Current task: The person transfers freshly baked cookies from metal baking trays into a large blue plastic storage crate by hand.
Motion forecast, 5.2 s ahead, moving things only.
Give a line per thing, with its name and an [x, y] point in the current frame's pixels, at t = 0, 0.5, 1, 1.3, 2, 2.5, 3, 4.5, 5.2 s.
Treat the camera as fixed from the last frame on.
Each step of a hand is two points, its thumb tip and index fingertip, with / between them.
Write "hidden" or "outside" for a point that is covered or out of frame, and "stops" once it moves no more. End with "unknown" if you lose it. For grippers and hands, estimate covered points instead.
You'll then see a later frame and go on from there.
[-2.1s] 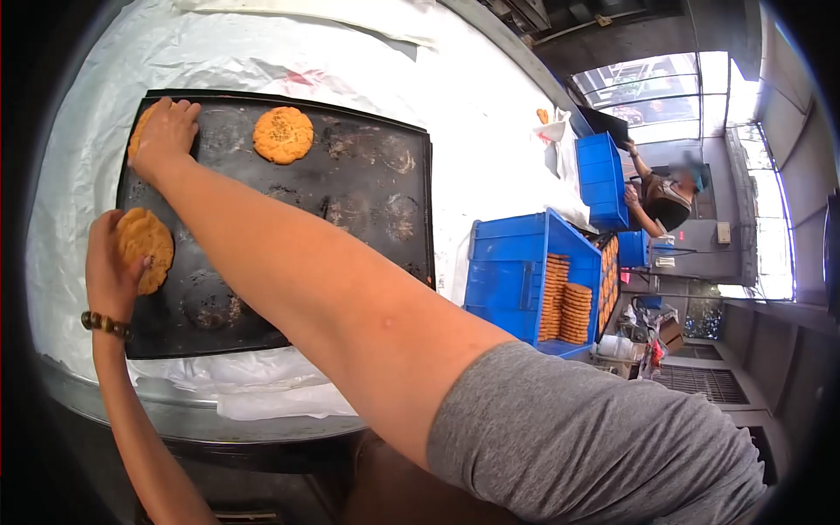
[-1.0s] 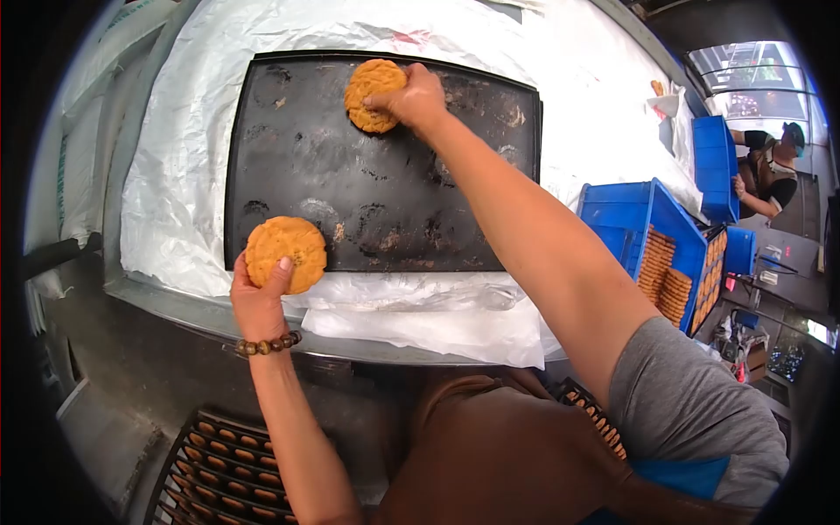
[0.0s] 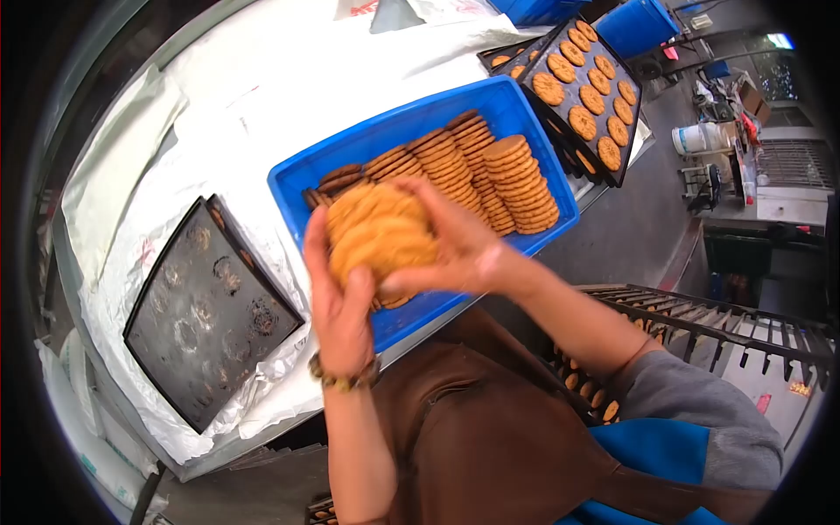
black metal baking tray: [207, 312] [207, 312] [207, 312] [207, 312] [207, 312] [207, 312] [206, 316] [254, 489] [278, 471]
stack of golden cookies: [381, 249] [488, 129] [495, 123] [495, 126] [490, 129] [490, 129] [490, 129] hidden hidden
stack of golden cookies: [374, 213] [483, 119] [491, 115] [489, 119] [486, 120] [486, 120] [486, 120] hidden hidden
left hand: [364, 263]/[324, 209] [464, 103]/[475, 107] [491, 112]/[471, 118] [506, 115]/[481, 119] [491, 109]/[456, 114] [252, 317]/[255, 307] [235, 387]/[247, 391] [328, 500]/[321, 490] [265, 485]/[272, 494]
right hand: [392, 292]/[381, 188] [502, 135]/[484, 104] [532, 103]/[540, 87] [523, 112]/[533, 97] [525, 110]/[532, 102] [494, 130]/[489, 125] [252, 294]/[262, 283] outside/[260, 522] [288, 496]/[285, 492]

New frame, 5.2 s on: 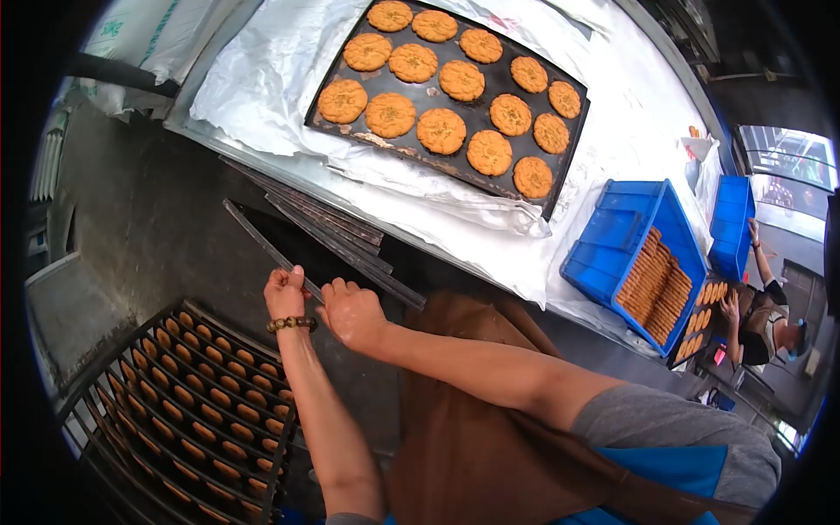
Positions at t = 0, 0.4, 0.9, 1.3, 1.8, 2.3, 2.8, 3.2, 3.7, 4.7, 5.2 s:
black metal baking tray: [282, 260] [331, 266] [331, 266] hidden hidden hidden hidden hidden hidden hidden hidden
stack of golden cookies: [488, 152] [488, 152] [480, 154] [473, 160] [437, 131] [507, 119] [501, 122] [550, 140] [535, 142] [671, 296] [652, 323]
stack of golden cookies: [390, 114] [390, 114] [390, 114] [396, 114] [369, 121] [349, 111] [401, 118] [535, 185] [529, 190] [668, 245] [660, 302]
left hand: [297, 262]/[291, 279] [348, 266]/[343, 278] [324, 227]/[307, 217] [392, 114]/[406, 88] [371, 122]/[370, 97] [353, 113]/[364, 72] [403, 123]/[400, 99] [539, 189]/[531, 162] [537, 195]/[531, 171] [676, 258]/[672, 229] [661, 311]/[666, 296]
right hand: [325, 307]/[333, 300] [489, 149]/[507, 138] [482, 162]/[511, 145] [476, 164]/[503, 149] [435, 130]/[458, 116] [508, 118]/[517, 118] [501, 125]/[526, 93] [559, 148]/[567, 122] [539, 145]/[557, 131] [675, 307]/[686, 286] [661, 337]/[665, 318]

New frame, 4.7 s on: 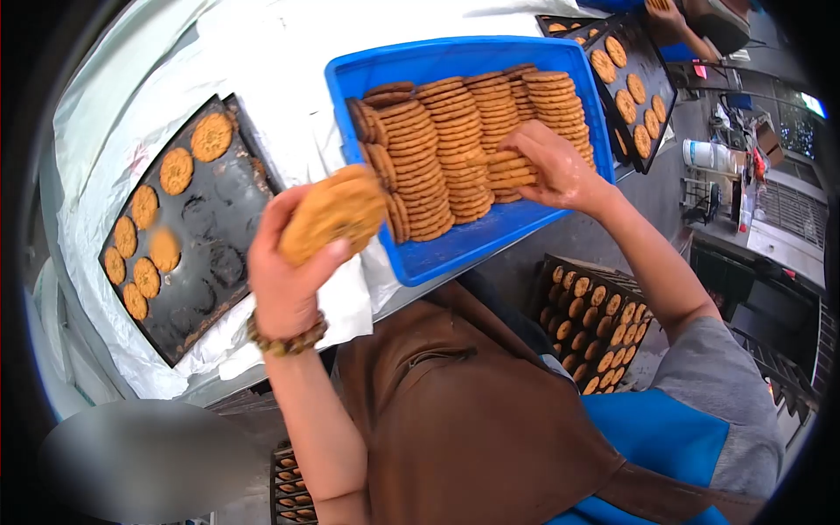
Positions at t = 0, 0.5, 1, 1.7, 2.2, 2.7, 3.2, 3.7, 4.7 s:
stack of golden cookies: [505, 171] [542, 188] [561, 182] [543, 192] stops
stack of golden cookies: [335, 217] [521, 165] [548, 162] [543, 162] stops
stack of golden cookies: [164, 249] [164, 249] [164, 249] [164, 249] [164, 249] [164, 249] [164, 249] [164, 248] [151, 270]
stack of golden cookies: [211, 135] [211, 135] [211, 135] [211, 135] [211, 135] [211, 135] [211, 135] [211, 135] [177, 172]
left hand: [344, 241]/[315, 191] [532, 177]/[523, 149] [566, 170]/[550, 147] [556, 175]/[533, 146] [550, 185]/[541, 149] [556, 188]/[524, 141] [432, 132]/[405, 109] [183, 261]/[153, 242] [158, 279]/[133, 258]
right hand: [522, 187]/[507, 145] [569, 197]/[551, 173] [592, 178]/[594, 159] [569, 181]/[576, 173] [571, 190]/[576, 174] [591, 128]/[603, 115] [569, 113]/[575, 99] [252, 146]/[241, 127] [174, 199]/[174, 149]

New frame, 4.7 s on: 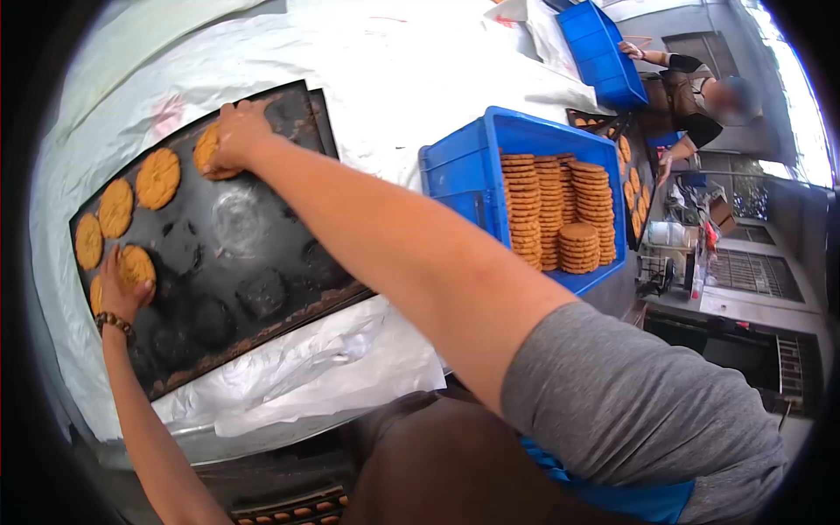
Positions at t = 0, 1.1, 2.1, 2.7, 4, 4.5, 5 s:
stack of golden cookies: [134, 269] [269, 253] [580, 221] stops
stack of golden cookies: [217, 151] [600, 159] [587, 161] stops
stack of golden cookies: [98, 294] [98, 294] [98, 294] [98, 294] [87, 247] [95, 253] [123, 340]
stack of golden cookies: [157, 179] [157, 179] [157, 179] [157, 179] [119, 198] [111, 226] [133, 323]
left hand: [141, 284]/[114, 242] [281, 264]/[249, 245] [593, 222]/[579, 214] [591, 206]/[579, 194] [99, 268]/[68, 238] [88, 266]/[71, 225] [111, 349]/[99, 315]
right hand: [209, 182]/[227, 120] [614, 151]/[609, 158] [633, 194]/[633, 198] [625, 224]/[625, 222] [121, 225]/[121, 163] [111, 228]/[127, 184] [125, 336]/[135, 290]

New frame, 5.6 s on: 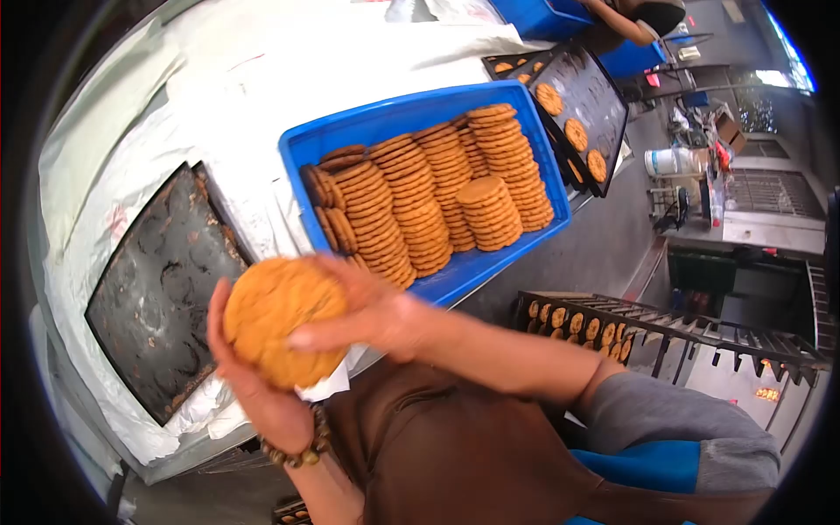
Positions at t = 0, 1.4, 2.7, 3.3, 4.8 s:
black metal baking tray: [164, 289] [164, 289] [173, 315] [166, 372] [269, 463]
stack of golden cookies: [278, 331] [478, 170] hidden hidden hidden
stack of golden cookies: [286, 315] [472, 163] hidden hidden hidden
left hand: [207, 355]/[224, 281] [467, 157]/[436, 161] [213, 362]/[222, 361] [197, 433]/[198, 436] [252, 466]/[255, 472]
right hand: [299, 344]/[276, 271] [508, 138]/[505, 126] [241, 285]/[252, 279] [188, 308]/[204, 311] [179, 365]/[176, 348]

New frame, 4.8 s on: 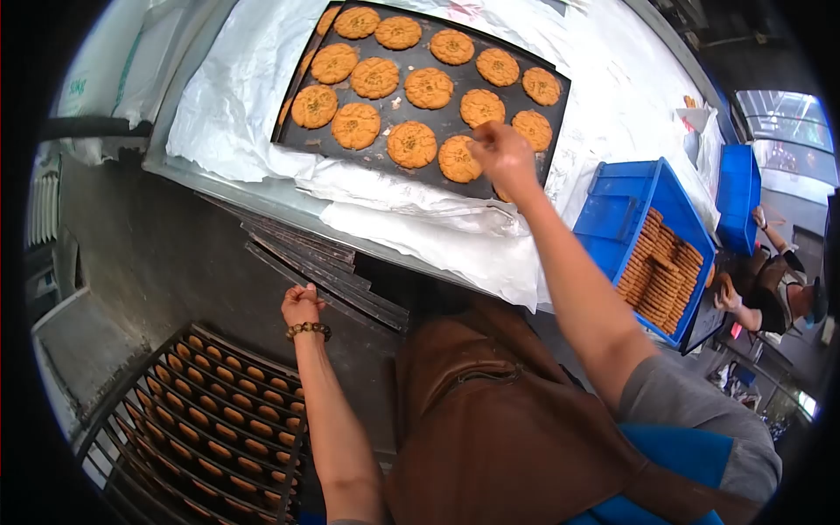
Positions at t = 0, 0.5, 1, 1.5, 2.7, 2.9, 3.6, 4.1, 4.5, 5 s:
stack of golden cookies: [459, 159] [461, 158] [519, 180] [534, 151] [542, 100] [529, 103] [711, 238] [704, 254] [713, 265] [721, 264]
stack of golden cookies: [411, 144] [411, 144] [411, 151] [343, 138] [497, 133] [481, 137] [671, 218] [674, 255] [668, 262] [684, 268]
left hand: [310, 283]/[306, 290] [401, 164]/[390, 139] [412, 162]/[409, 123] [356, 145]/[320, 137] [488, 143]/[491, 113] [476, 150]/[480, 117] [669, 233]/[680, 207] [673, 264]/[680, 246] [660, 270]/[675, 251] [689, 280]/[685, 257]
right hand: [467, 145]/[478, 134] [457, 168]/[487, 144] [518, 187]/[531, 181] [534, 157]/[544, 146] [539, 107]/[553, 72] [527, 111]/[536, 100] [705, 250]/[721, 233] [702, 266]/[711, 251] [711, 275]/[718, 263] [717, 274]/[729, 262]

